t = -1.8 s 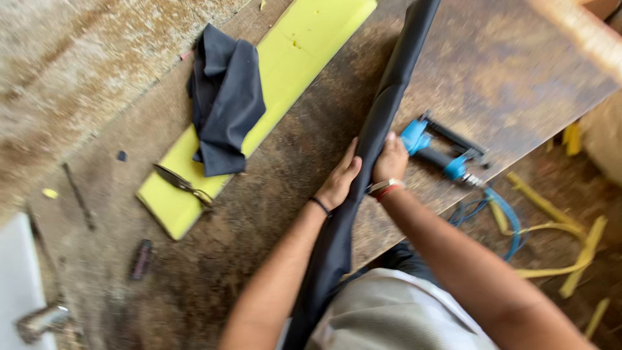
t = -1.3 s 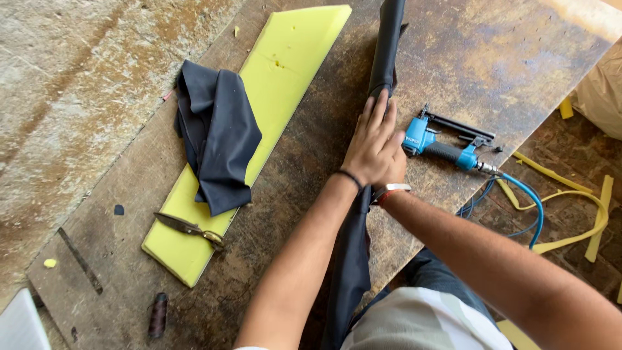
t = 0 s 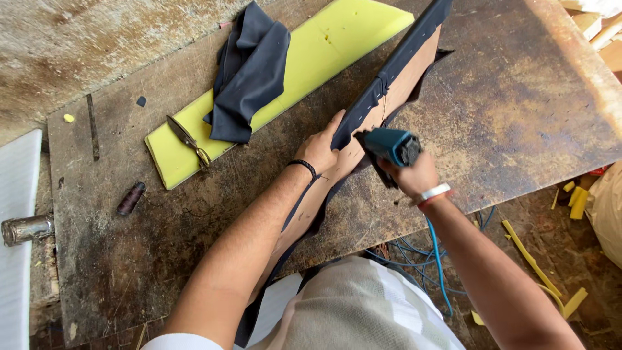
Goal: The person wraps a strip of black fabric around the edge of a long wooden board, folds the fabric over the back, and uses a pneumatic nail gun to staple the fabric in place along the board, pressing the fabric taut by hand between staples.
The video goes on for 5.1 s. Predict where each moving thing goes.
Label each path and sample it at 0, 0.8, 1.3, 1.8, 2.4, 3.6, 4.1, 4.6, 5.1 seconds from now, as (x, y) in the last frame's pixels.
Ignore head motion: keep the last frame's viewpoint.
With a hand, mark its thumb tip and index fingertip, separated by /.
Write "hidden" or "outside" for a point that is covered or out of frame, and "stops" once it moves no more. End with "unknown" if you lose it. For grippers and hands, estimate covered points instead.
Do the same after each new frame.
long wooden board covered in black fabric: (350, 146) (345, 146) (227, 239) stops
blue pneumatic staple gun: (391, 156) (376, 164) (326, 171) (248, 194) (125, 272) (109, 256) (144, 226) hidden hidden
left hand: (333, 154)/(342, 108) (326, 170)/(326, 119) (313, 203)/(287, 167) (234, 258)/(235, 261) (185, 276)/(191, 262) (139, 328)/(150, 321) outside outside outside
right hand: (381, 164)/(389, 152) (367, 173)/(372, 166) (320, 174)/(310, 173) (242, 183)/(237, 187) (119, 259)/(109, 264) (90, 249)/(94, 252) (137, 247)/(138, 226) outside outside

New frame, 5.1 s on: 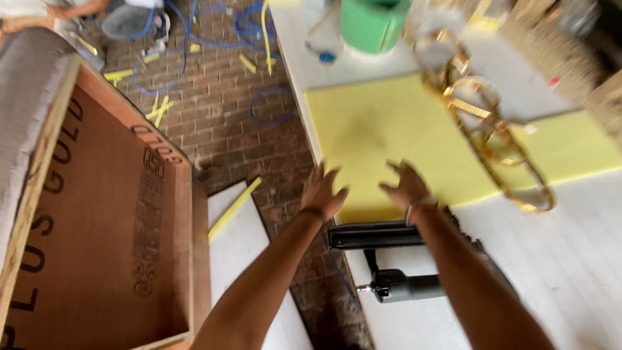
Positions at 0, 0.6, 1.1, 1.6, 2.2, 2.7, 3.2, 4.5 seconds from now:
green foam container: (374, 21) (374, 14) (388, 14) (479, 172) outside outside outside (423, 143)
bunch of staple strips: hidden hidden hidden (479, 179) outside outside outside (381, 310)
left hand: (347, 190)/(337, 167) (366, 170)/(350, 145) (368, 157)/(351, 130) (345, 155)/(340, 138) outside outside/(436, 345) outside (362, 268)/(369, 277)
right hand: (376, 184)/(387, 158) (384, 73)/(394, 43) (379, 59)/(397, 38) (479, 240)/(481, 218) outside outside outside (423, 183)/(435, 154)

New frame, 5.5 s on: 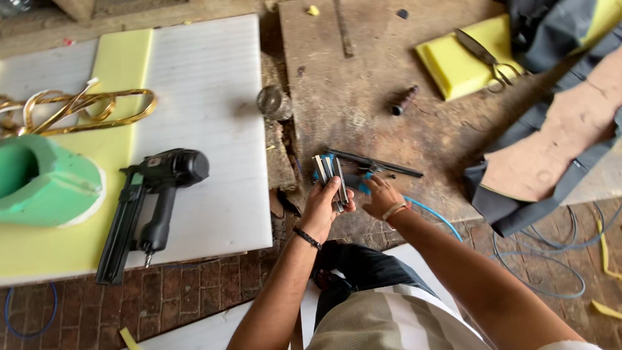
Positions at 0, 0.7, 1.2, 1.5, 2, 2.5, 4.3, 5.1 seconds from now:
blue pneumatic staple gun: (356, 170) (370, 164) (557, 176) (581, 195) (585, 219) outside outside outside
bunch of staple strips: (330, 177) (351, 173) (392, 142) (401, 144) stops
single staple strip: hidden hidden hidden (371, 131) (550, 167) (621, 210) hidden hidden
left hand: (333, 179)/(340, 183) (342, 175)/(348, 179) (381, 143)/(378, 152) (382, 130)/(373, 138) (535, 168)/(537, 164) (613, 200)/(616, 202) outside outside
right hand: (363, 207)/(364, 176) (377, 180)/(385, 161) (545, 176)/(543, 167) (582, 190)/(565, 175) (594, 225)/(579, 204) outside outside outside

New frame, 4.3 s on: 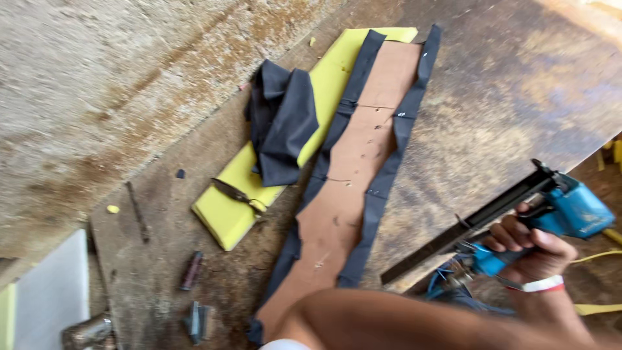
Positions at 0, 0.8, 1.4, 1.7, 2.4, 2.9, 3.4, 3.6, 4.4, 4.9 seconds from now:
long wooden board covered in black fabric: (348, 175) (348, 175) (354, 184) (379, 178) (404, 149) (393, 151) (390, 155) (390, 158) (383, 170) (383, 175)
blue pneumatic staple gun: (535, 224) (483, 133) (472, 152) (476, 152) (476, 152) (478, 156) (436, 137) (433, 134) (419, 173) (439, 165)
left hand: outside (424, 154)/(446, 149) (332, 188)/(318, 182) (369, 191)/(350, 173) (413, 150)/(400, 120) (385, 159)/(377, 116) (380, 163)/(372, 120) (380, 161)/(371, 118) (374, 209)/(359, 155) (367, 199)/(363, 162)
right hand: (539, 237)/(524, 221) (474, 148)/(444, 149) (470, 173)/(458, 146) (409, 150)/(401, 157) (421, 132)/(408, 136) (456, 187)/(473, 150) (429, 157)/(437, 153) (422, 153)/(441, 154) (414, 195)/(432, 195) (440, 181)/(445, 170)

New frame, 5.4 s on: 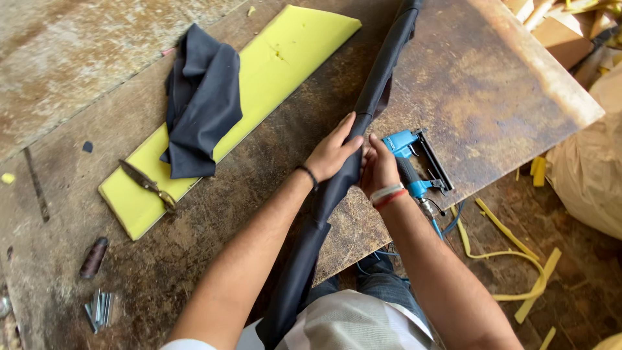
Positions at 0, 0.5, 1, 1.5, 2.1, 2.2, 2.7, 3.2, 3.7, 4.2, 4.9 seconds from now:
long wooden board covered in black fabric: (355, 141) (364, 127) (347, 119) (345, 118) (347, 115) (346, 116) (350, 118) (351, 128) (351, 127) (346, 123) (340, 127)
blue pneumatic staple gun: (416, 163) (416, 163) (416, 163) (412, 151) (371, 137) (369, 138) (360, 158) (388, 176) (388, 176) (388, 176) (354, 172)
left hand: (362, 137)/(352, 109) (355, 152)/(349, 122) (326, 153)/(315, 120) (323, 154)/(318, 109) (320, 156)/(318, 108) (318, 157)/(318, 108) (325, 172)/(313, 122) (332, 188)/(321, 155) (332, 166)/(332, 139) (316, 189)/(306, 148) (305, 189)/(299, 141)
right hand: (369, 133)/(351, 150) (376, 136)/(364, 138) (341, 124)/(334, 131) (399, 167)/(418, 147) (366, 152)/(373, 142) (365, 157)/(376, 153) (358, 173)/(375, 171) (354, 168)/(343, 178) (353, 156)/(344, 160) (330, 155)/(332, 162) (349, 185)/(364, 179)

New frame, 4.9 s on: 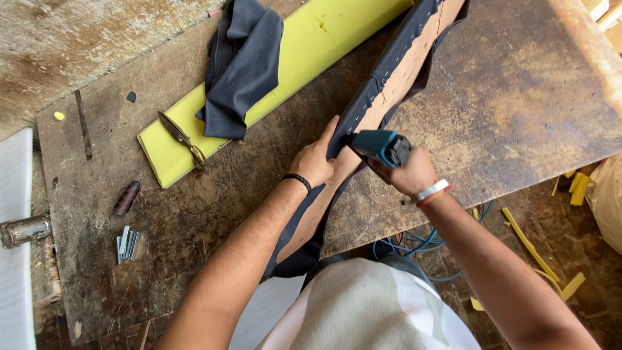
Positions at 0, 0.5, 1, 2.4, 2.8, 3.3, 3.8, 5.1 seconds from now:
long wooden board covered in black fabric: (374, 105) (372, 108) (362, 119) (362, 141) (366, 117) (364, 119) (363, 125) (353, 150)
blue pneumatic staple gun: (381, 152) (358, 171) (363, 180) (409, 175) (409, 175) (420, 165) (354, 213) (399, 203)
left hand: (330, 163)/(331, 114) (332, 174)/(328, 114) (313, 200)/(314, 145) (329, 216)/(329, 175) (325, 205)/(315, 167) (306, 208)/(305, 162) (303, 205)/(302, 161) (292, 261)/(276, 229)
right hand: (374, 165)/(390, 162) (355, 182)/(377, 186) (365, 193)/(381, 187) (353, 196)/(343, 196) (343, 187)/(332, 188) (403, 180)/(427, 146) (347, 222)/(355, 202) (306, 233)/(308, 239)

